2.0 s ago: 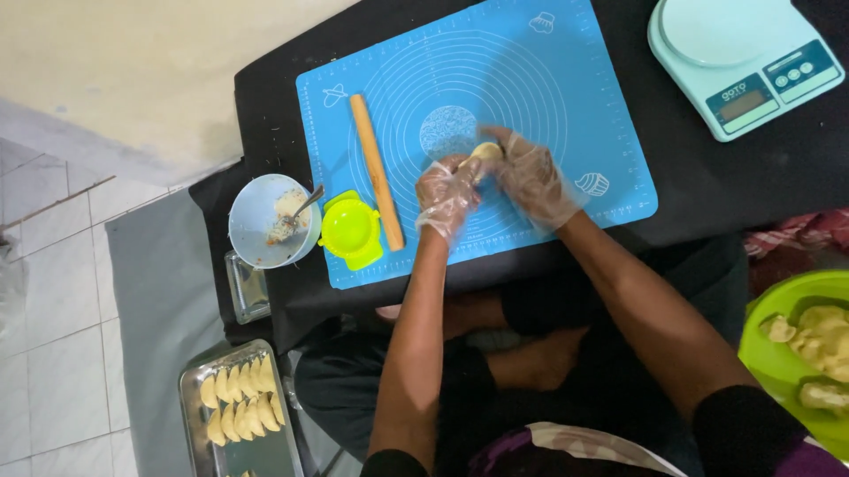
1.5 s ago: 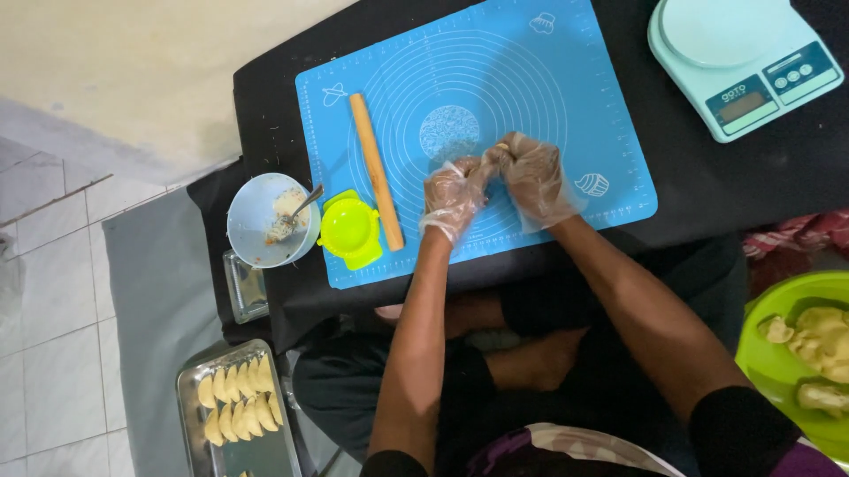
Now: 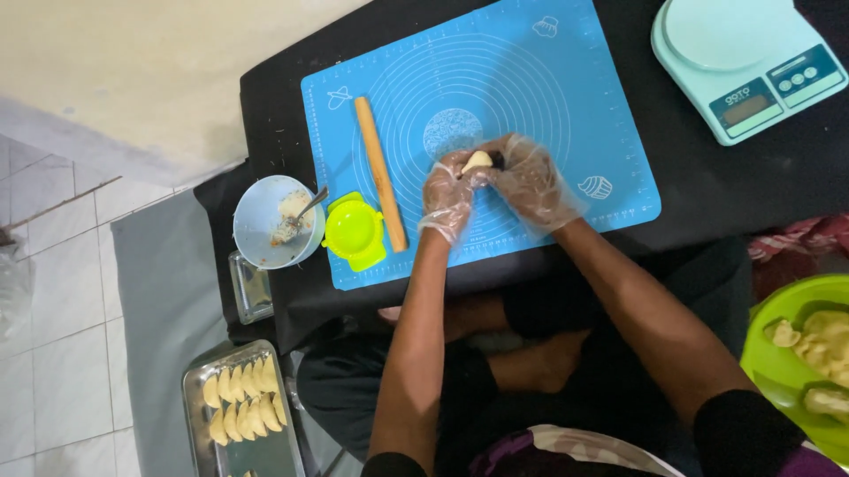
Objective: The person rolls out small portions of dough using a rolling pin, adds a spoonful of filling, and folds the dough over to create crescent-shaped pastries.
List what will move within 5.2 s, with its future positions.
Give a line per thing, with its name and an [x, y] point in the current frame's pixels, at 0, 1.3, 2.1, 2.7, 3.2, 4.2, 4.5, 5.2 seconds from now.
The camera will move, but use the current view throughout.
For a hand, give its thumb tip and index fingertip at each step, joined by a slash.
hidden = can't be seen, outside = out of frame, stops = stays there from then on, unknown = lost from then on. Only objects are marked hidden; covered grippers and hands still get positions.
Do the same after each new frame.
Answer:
small piece of dough: [478, 162] [484, 177] [480, 183] [476, 165] [485, 174] [478, 168] [486, 175] [492, 160]
left hand: [487, 169]/[472, 154] [487, 167]/[481, 166] [473, 162]/[471, 165] [453, 159]/[457, 155] [480, 168]/[474, 165] [461, 161]/[467, 166] [480, 166]/[476, 171] [471, 156]/[457, 145]
right hand: [468, 171]/[477, 151] [492, 164]/[484, 162] [469, 170]/[474, 169] [474, 171]/[480, 157] [484, 172]/[489, 170] [468, 171]/[483, 163] [487, 166]/[486, 161] [497, 151]/[498, 151]

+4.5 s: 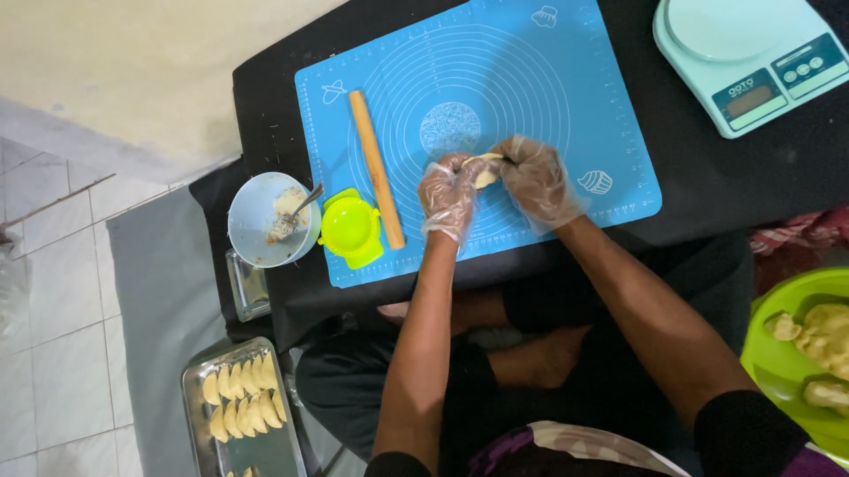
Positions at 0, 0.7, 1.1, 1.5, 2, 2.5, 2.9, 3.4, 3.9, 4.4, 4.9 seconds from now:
small piece of dough: [486, 170] [492, 154] [478, 130] [479, 135] [481, 140] [482, 145] [473, 144] [475, 143] [477, 142] [478, 149] hidden
left hand: [479, 161]/[476, 165] [470, 150]/[456, 139] [460, 159]/[453, 147] [474, 184]/[459, 157] [486, 205]/[472, 172] [492, 215]/[471, 170] [490, 206]/[473, 164] [494, 206]/[480, 173] [496, 216]/[471, 168] [495, 207]/[486, 172] [504, 202]/[484, 160]
right hand: [486, 160]/[486, 155] [497, 145]/[498, 145] [483, 100]/[494, 93] [433, 91]/[435, 54] [401, 123]/[427, 48] [441, 90]/[452, 25] [411, 86]/[440, 23] [422, 112]/[440, 49] [495, 69]/[500, 23] [458, 90]/[471, 41] [407, 93]/[424, 38]

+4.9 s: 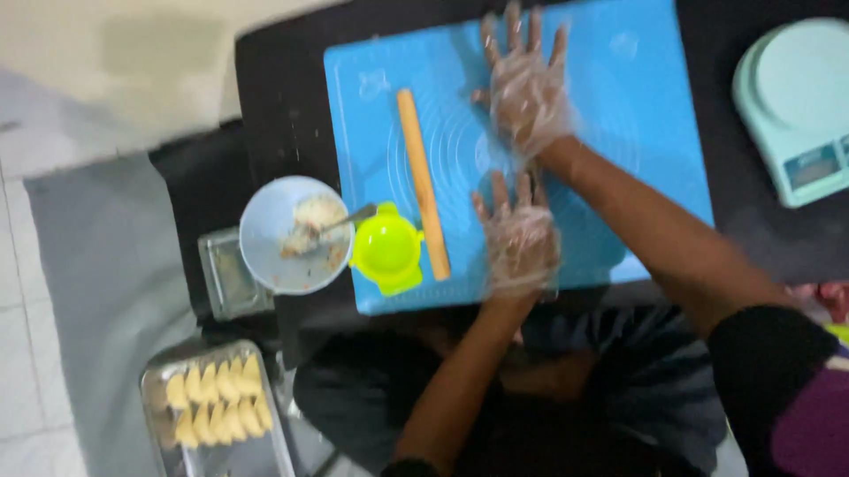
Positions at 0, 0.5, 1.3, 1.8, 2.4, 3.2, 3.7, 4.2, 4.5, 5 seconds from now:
small piece of dough: hidden hidden [519, 167] hidden hidden [516, 134] [531, 143] stops
wooden rolling pin: [423, 184] [423, 184] [423, 184] [423, 184] [423, 184] [423, 184] [418, 184] [570, 159] [572, 160] [557, 141]
left hand: [549, 222]/[534, 175] [551, 230]/[533, 184] [536, 229]/[525, 186] [542, 222]/[533, 194] [537, 226]/[527, 191] [532, 218]/[520, 178] [469, 269]/[435, 243] [473, 229]/[454, 202] [512, 148]/[489, 112] [512, 110]/[492, 76]
right hand: [461, 83]/[484, 16] [470, 106]/[494, 36] [458, 117]/[464, 38] [442, 143]/[445, 61] [477, 103]/[498, 31] [490, 56]/outside [422, 180]/[394, 146] [574, 145]/[568, 149] [610, 162]/[604, 144] [563, 144]/[562, 97]

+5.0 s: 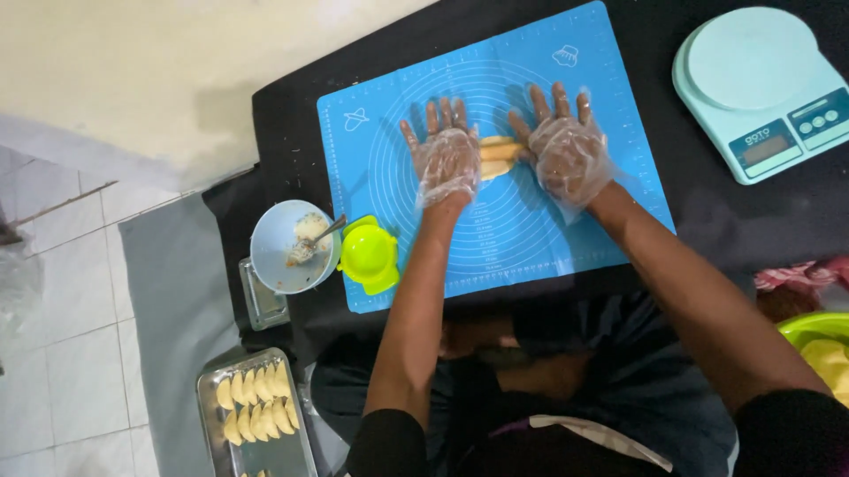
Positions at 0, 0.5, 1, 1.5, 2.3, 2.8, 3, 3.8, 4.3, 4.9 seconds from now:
wooden rolling pin: [511, 151] [505, 133] [508, 144] [502, 151] [507, 128] [504, 125] [499, 120] [509, 146] [506, 164] [506, 176]
left hand: [473, 129]/[455, 104] [463, 104]/[447, 76] [462, 119]/[449, 94] [463, 128]/[443, 102] [482, 148]/[457, 105] [481, 151]/[450, 106] [478, 155]/[446, 113] [462, 121]/[446, 93] [458, 139]/[447, 112] [457, 155]/[446, 129]
right hand: [515, 153]/[513, 113] [508, 131]/[506, 91] [505, 146]/[511, 100] [509, 151]/[515, 106] [501, 135]/[491, 95] [498, 127]/[494, 88] [510, 122]/[500, 100] [507, 164]/[507, 115] [518, 181]/[508, 142] [522, 199]/[507, 164]

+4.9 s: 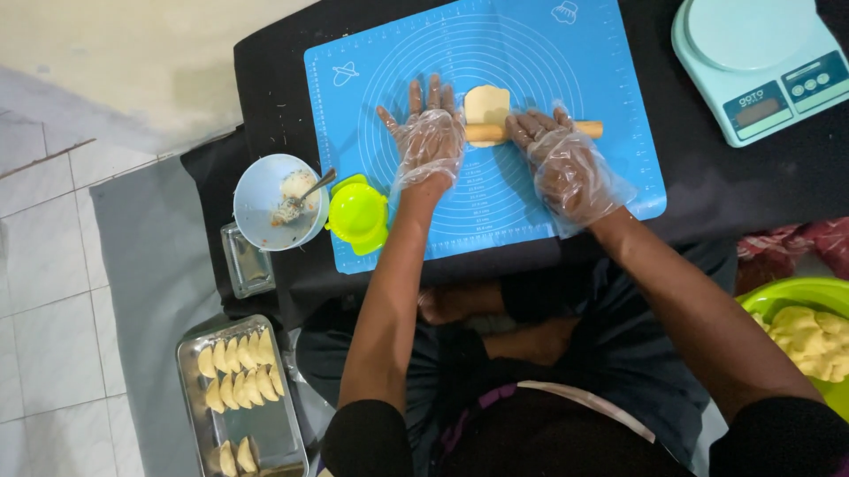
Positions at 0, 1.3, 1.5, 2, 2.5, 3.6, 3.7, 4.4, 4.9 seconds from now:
wooden rolling pin: [509, 131] [507, 150] [506, 155] [498, 175] [500, 123] [515, 121] [504, 109] [512, 105] [547, 109]
left hand: [457, 113]/[446, 86] [456, 143]/[446, 113] [453, 153]/[445, 119] [448, 190]/[450, 160] [469, 160]/[461, 147] [453, 153]/[471, 143] [448, 150]/[463, 140] [506, 185]/[488, 140] [543, 216]/[536, 164]
right hand: [524, 158]/[510, 121] [541, 188]/[499, 151] [533, 197]/[498, 159] [520, 189]/[519, 141] [499, 103]/[512, 102] [529, 90]/[527, 85] [517, 78]/[512, 75] [544, 106]/[508, 72] [576, 87]/[559, 53]

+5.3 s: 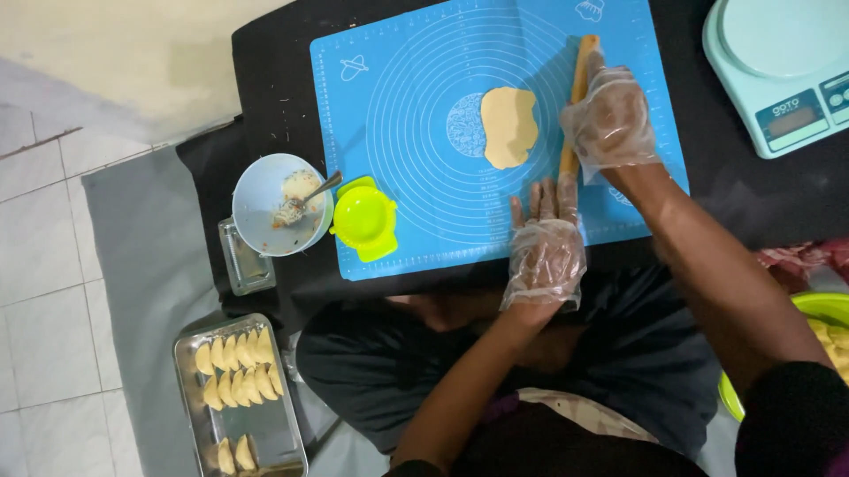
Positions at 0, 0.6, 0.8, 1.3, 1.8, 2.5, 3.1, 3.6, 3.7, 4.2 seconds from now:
small piece of dough: [508, 127] [508, 127] [510, 122] [508, 142] [520, 152] [527, 206] [535, 261] [518, 283] [523, 281] [533, 171]
wooden rolling pin: [574, 129] [597, 129] stops
left hand: [576, 225]/[570, 176] [488, 124]/[476, 91] [487, 101]/[482, 89] [471, 156]/[481, 144] [502, 145]/[505, 129] [507, 168]/[498, 167] [511, 235]/[506, 221] [493, 241]/[487, 227] [500, 241]/[492, 225] [534, 156]/[517, 153]
right hand: [559, 103]/[587, 42] [526, 95]/[545, 46] [513, 85]/[530, 39] [540, 127]/[556, 98] [515, 130]/[524, 111] [511, 182]/[522, 179] [524, 256]/[526, 240] [513, 289]/[521, 256] [521, 272]/[521, 265] [518, 179]/[521, 165]

